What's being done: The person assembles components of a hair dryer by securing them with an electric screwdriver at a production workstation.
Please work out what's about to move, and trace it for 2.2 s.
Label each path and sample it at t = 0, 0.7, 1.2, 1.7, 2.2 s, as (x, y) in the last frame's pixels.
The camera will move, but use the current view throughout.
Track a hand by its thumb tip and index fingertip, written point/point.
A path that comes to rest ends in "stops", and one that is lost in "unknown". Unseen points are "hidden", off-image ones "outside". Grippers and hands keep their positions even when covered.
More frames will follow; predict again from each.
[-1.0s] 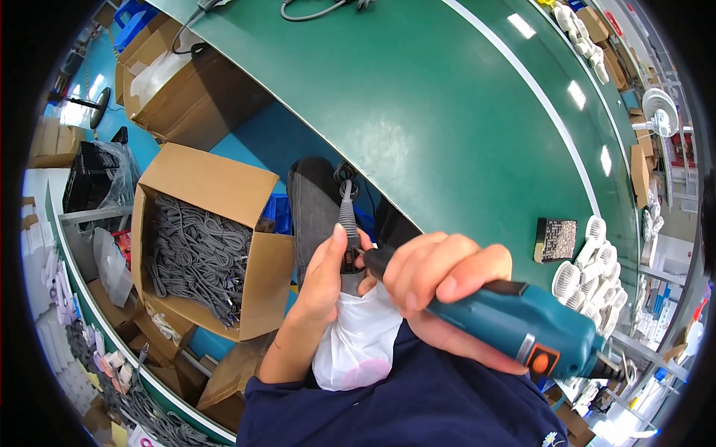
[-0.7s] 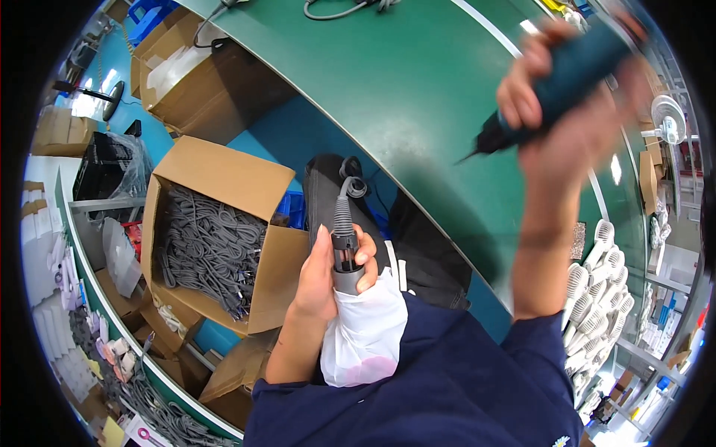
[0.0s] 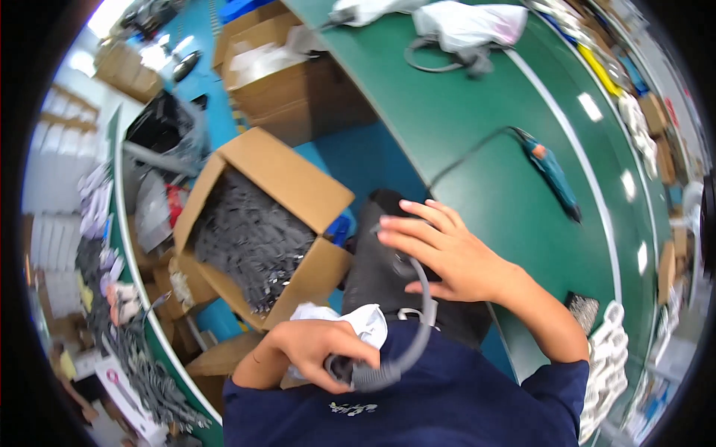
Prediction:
gray corded hair dryer in white bag: (349, 333) (326, 279) (390, 284) (391, 291) (365, 279)
left hand: (355, 385)/(372, 372) (385, 317)/(402, 289) (430, 328)/(462, 278) (422, 323)/(425, 308) (407, 316)/(406, 297)
right hand: (424, 283)/(400, 234) (436, 321)/(428, 306) (459, 335)/(460, 310) (454, 338)/(459, 325) (482, 341)/(487, 290)

